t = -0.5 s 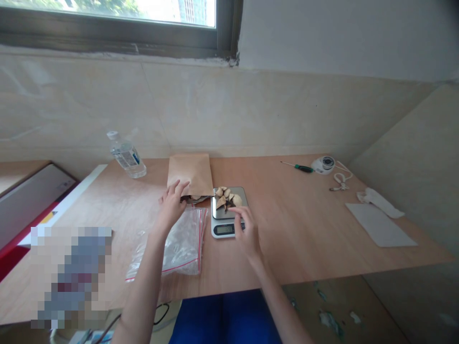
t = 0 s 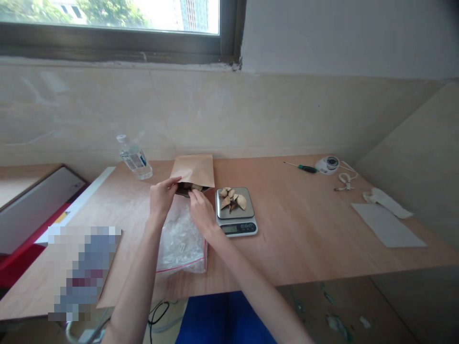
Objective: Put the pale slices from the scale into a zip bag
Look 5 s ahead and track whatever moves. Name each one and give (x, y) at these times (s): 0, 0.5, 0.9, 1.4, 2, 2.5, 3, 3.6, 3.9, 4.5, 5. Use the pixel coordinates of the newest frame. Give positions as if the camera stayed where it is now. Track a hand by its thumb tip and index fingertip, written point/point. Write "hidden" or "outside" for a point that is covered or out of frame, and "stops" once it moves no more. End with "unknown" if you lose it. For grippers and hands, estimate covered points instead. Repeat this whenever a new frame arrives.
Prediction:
clear zip bag with red seal: (181, 239) (181, 239) (181, 239) (181, 239) (181, 239) (181, 239) (181, 239) (181, 239) (177, 237) (176, 238) (215, 248)
dark brown slice: (233, 204) (233, 204) (233, 204) (232, 205) (230, 207) (233, 209) (269, 231) (280, 229) stops
pale oval slice: hidden hidden hidden (208, 198) (244, 191) stops
left hand: (176, 184)/(180, 177) (175, 181)/(179, 176) (170, 184)/(173, 178) (168, 187)/(170, 180) (231, 209)/(227, 207) (231, 217)/(229, 219) (246, 253)/(250, 248) (195, 241)/(193, 231) (198, 239)/(193, 230) (196, 234)/(196, 236) (221, 245)/(222, 241)
right hand: (194, 200)/(188, 193) (192, 192)/(190, 189) (190, 196)/(187, 195) (199, 204)/(207, 192) (241, 188)/(245, 187) (263, 190)/(256, 191) (262, 230)/(261, 225) (274, 223)/(272, 223) (273, 224)/(274, 221) (276, 225)/(277, 219) (219, 258)/(220, 234)

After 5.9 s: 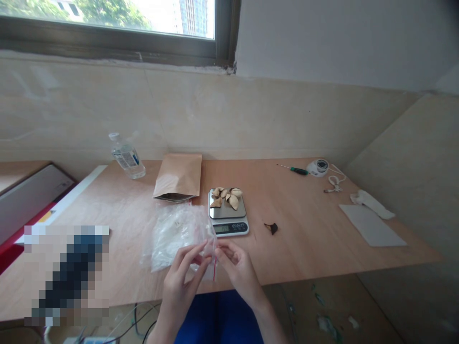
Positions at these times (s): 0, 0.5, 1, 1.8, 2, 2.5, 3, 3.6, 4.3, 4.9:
clear zip bag with red seal: (202, 247) (202, 251) (207, 252) (205, 235) (204, 234) (204, 228) (206, 227) (205, 223) stops
pale oval slice: (236, 192) (236, 192) (236, 192) (236, 192) (236, 192) (236, 192) (235, 189) (234, 186) (208, 238) (209, 237)
broad pale slice: (234, 202) (234, 202) (234, 202) (234, 202) (234, 202) (232, 201) (204, 219) (204, 227) (207, 226) (204, 221)
bunch of small pale slices: (219, 196) (219, 196) (219, 196) (219, 196) (219, 196) (219, 196) (219, 196) (219, 196) (219, 192) (207, 216)
left hand: (206, 263)/(207, 242) (203, 260)/(206, 260) (204, 253)/(205, 253) (186, 245)/(186, 252) (182, 242)/(179, 251) (191, 228)/(188, 233) (193, 222)/(192, 227) (186, 220)/(188, 227) (183, 220)/(185, 224) (182, 220)/(182, 222)
right hand: (215, 250)/(210, 244) (208, 252)/(211, 254) (213, 255)/(219, 256) (227, 226)/(230, 231) (229, 223)/(230, 229) (231, 205)/(224, 199) (216, 200)/(212, 189) (228, 191)/(227, 181) (219, 194)/(217, 191) (222, 188)/(214, 187)

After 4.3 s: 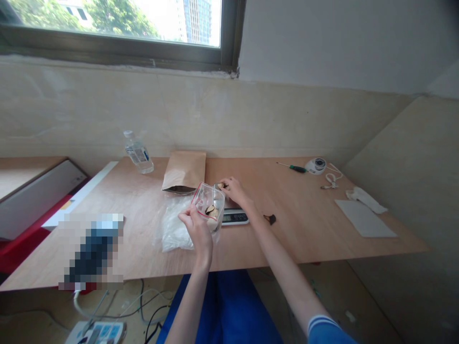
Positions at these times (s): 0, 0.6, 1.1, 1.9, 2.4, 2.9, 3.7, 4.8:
clear zip bag with red seal: (209, 208) (209, 209) (207, 210) (213, 211) (220, 223) (225, 228) (225, 236) (222, 236)
pale oval slice: (212, 223) (213, 222) (211, 224) (219, 225) (231, 230) (234, 235) (238, 238) hidden
bunch of small pale slices: (222, 185) (213, 203) (211, 206) (210, 206) (215, 223) (220, 230) (224, 237) (222, 239)
left hand: (191, 205)/(192, 210) (190, 205)/(190, 209) (189, 209)/(189, 210) (198, 216)/(202, 216) (198, 211)/(206, 213) (198, 216)/(199, 219) (202, 230)/(203, 229) (210, 230)/(213, 228)
right hand: (222, 188)/(220, 184) (225, 180)/(218, 179) (221, 187)/(220, 183) (217, 213)/(222, 193) (240, 210)/(226, 208) (247, 215)/(246, 216) (242, 222)/(241, 210) (224, 224)/(224, 231)

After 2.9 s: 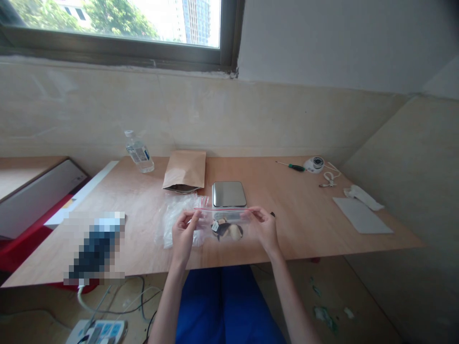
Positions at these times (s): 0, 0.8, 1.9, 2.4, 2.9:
left hand: (200, 213)/(200, 216) (203, 227)/(204, 225) (211, 226)/(214, 225) (207, 219)/(209, 219) (200, 210)/(204, 212)
right hand: (247, 212)/(246, 213) (242, 219)/(241, 207) (224, 220)/(224, 228) (228, 217)/(228, 223) (237, 211)/(236, 214)

